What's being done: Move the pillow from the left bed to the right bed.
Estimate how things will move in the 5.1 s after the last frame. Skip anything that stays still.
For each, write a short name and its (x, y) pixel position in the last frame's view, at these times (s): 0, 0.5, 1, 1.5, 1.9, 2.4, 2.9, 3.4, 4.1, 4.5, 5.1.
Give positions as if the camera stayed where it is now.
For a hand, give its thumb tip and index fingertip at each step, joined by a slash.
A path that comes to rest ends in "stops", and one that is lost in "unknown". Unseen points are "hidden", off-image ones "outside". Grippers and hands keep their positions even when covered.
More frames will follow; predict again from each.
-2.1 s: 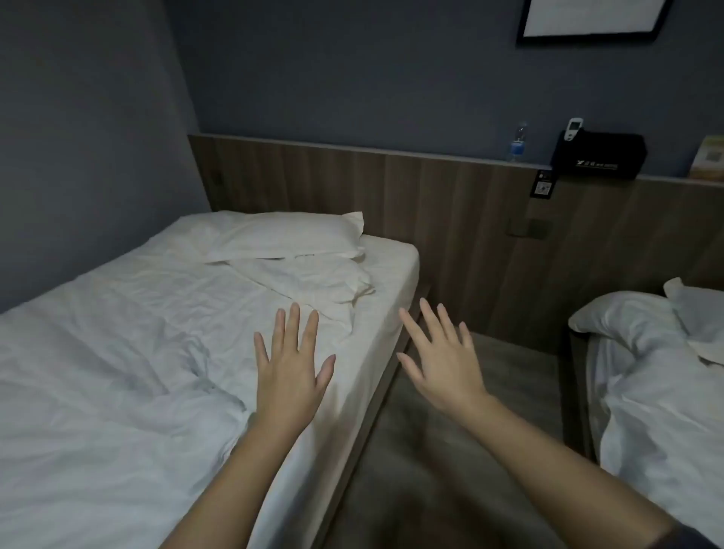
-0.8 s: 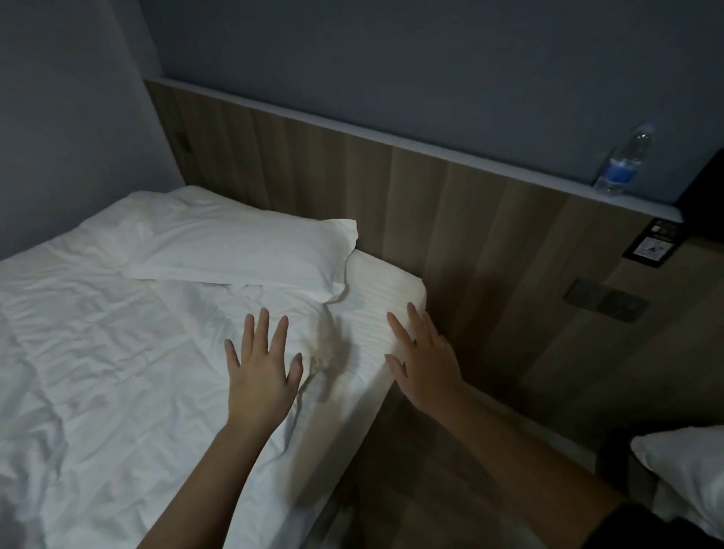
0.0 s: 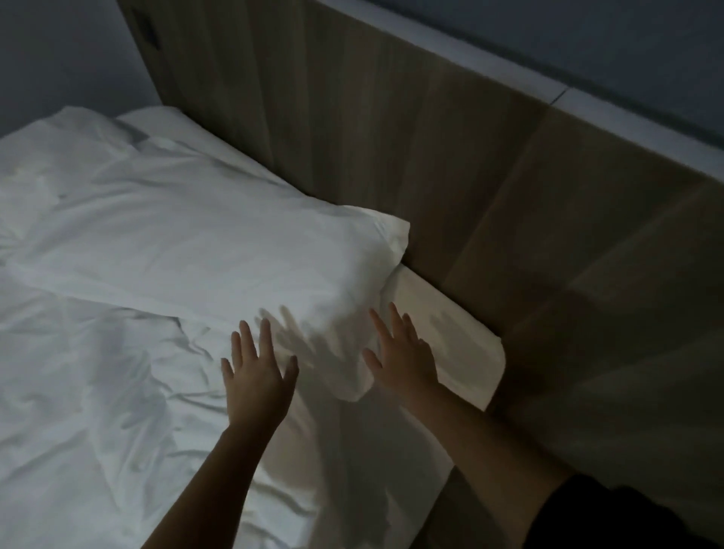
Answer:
white pillow: (215, 249) (221, 250) (263, 316) (269, 353) (265, 331) (276, 347) (394, 422) outside hidden hidden hidden
left hand: (296, 356)/(264, 322) (281, 288)/(277, 314) (267, 375)/(275, 394) (271, 406)/(233, 432) (229, 350)/(178, 393) (231, 357)/(190, 395) (309, 394)/(251, 412) outside unknown
right hand: (363, 346)/(371, 306) (342, 293)/(358, 310) (362, 389)/(376, 396) (399, 397)/(442, 377) (307, 295)/(336, 272) (308, 285)/(342, 269) (455, 365)/(482, 351) outside unknown

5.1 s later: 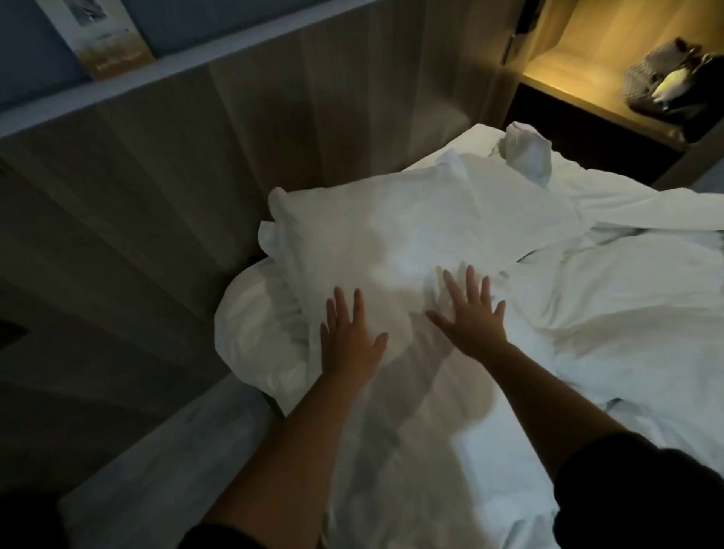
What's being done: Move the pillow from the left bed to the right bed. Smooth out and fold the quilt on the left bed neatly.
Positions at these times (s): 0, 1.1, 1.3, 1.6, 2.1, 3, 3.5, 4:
left hand: (386, 327)/(355, 286) outside outside outside outside outside outside outside
right hand: (425, 310)/(448, 269) outside/(17, 492) outside outside outside outside outside outside

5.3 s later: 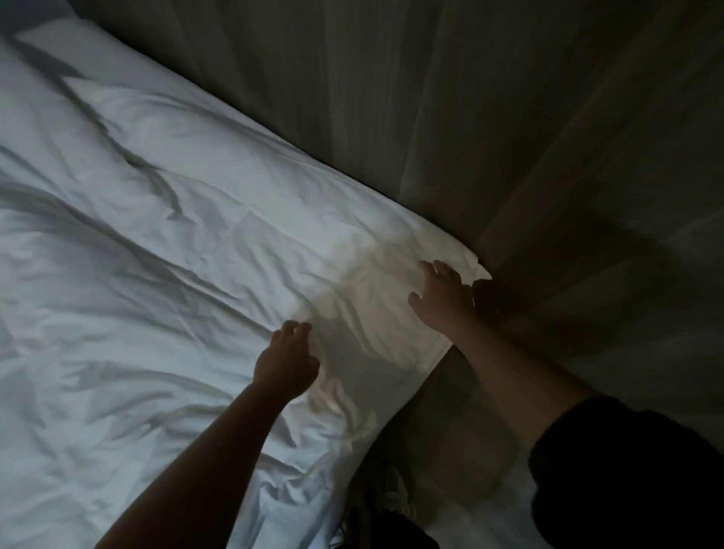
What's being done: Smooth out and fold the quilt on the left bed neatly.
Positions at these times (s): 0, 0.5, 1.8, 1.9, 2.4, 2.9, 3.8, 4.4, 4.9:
white quilt: (175, 306) (195, 292) (101, 221) (99, 221) (62, 187) (78, 140) (107, 201) (129, 212) (111, 199)
left hand: (313, 354)/(309, 323) (328, 289)/(329, 249) (152, 163)/(122, 147) (153, 162)/(124, 147) (123, 123)/(118, 116) (133, 10)/outside (104, 127)/(89, 114) (102, 138)/(48, 119) (105, 142)/(51, 126)
right hand: (411, 292)/(422, 261) (415, 243)/(412, 233) (183, 134)/(197, 124) (186, 114)/(193, 106) (182, 113)/(176, 99) (217, 72)/(216, 43) (156, 129)/(154, 82) (156, 112)/(166, 104) (83, 71)/(110, 73)

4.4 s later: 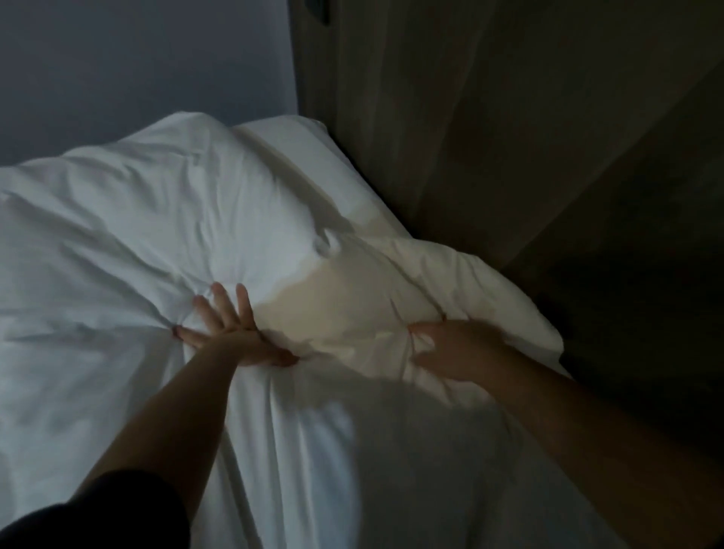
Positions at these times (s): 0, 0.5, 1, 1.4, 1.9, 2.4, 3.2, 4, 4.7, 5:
white quilt: (260, 362) (238, 301) (228, 296) (217, 309) (199, 432) (179, 334) (112, 524) (192, 286) (216, 291) (230, 351)
left hand: (302, 352)/(235, 288) (299, 348)/(232, 289) (299, 346)/(231, 285) (295, 346)/(228, 279) (226, 283)/(229, 222) (270, 297)/(286, 270) outside/(167, 517) (311, 252)/(268, 219) (307, 250)/(284, 226) (328, 379)/(291, 342)
right hand: (408, 353)/(413, 320) (315, 240)/(341, 232) (314, 256)/(339, 255) (320, 251)/(340, 255) (327, 343)/(342, 349) (327, 335)/(339, 339) (240, 323)/(277, 331) (329, 176)/(345, 127) (327, 213)/(332, 194) (367, 300)/(366, 270)

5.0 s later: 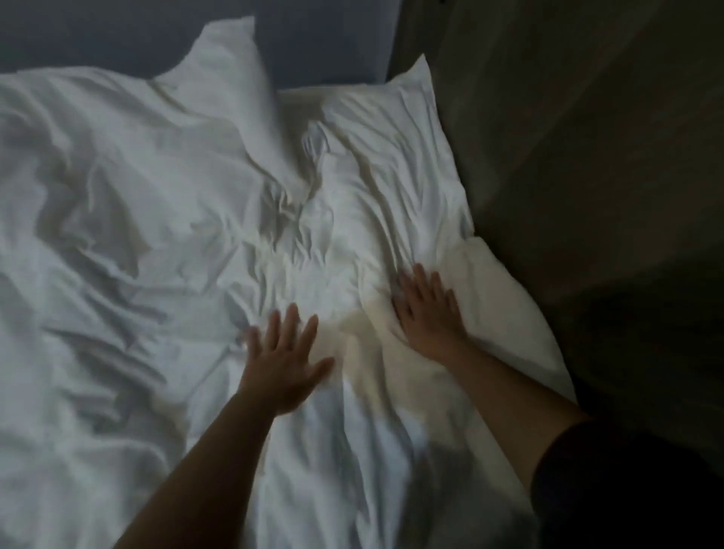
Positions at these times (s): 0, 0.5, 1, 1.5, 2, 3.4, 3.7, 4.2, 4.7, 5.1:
white quilt: (260, 306) (250, 395) (288, 385) (267, 425) outside outside outside outside outside outside
left hand: (336, 360)/(313, 313) (288, 546)/(269, 478) (279, 514)/(272, 444) (273, 512)/(270, 447) outside outside outside outside outside outside
right hand: (393, 298)/(401, 268) (373, 481)/(398, 430) (364, 456)/(399, 410) (364, 470)/(392, 425) outside outside outside outside outside outside

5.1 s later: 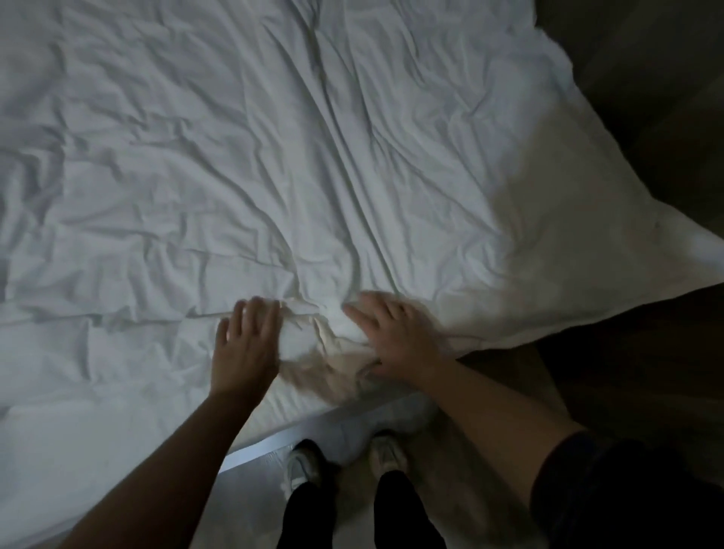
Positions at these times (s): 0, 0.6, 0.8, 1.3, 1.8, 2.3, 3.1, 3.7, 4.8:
white quilt: (294, 192) (191, 199) (182, 207) (128, 225) (79, 243) outside outside outside outside
left hand: (263, 364)/(271, 312) (186, 364)/(204, 345) (185, 397)/(197, 363) (30, 412)/(37, 360) (30, 444)/(61, 418) outside outside outside outside
right hand: (359, 363)/(350, 305) (245, 359)/(258, 345) (249, 412)/(257, 361) (127, 381)/(126, 367) (140, 469)/(145, 440) outside outside outside outside

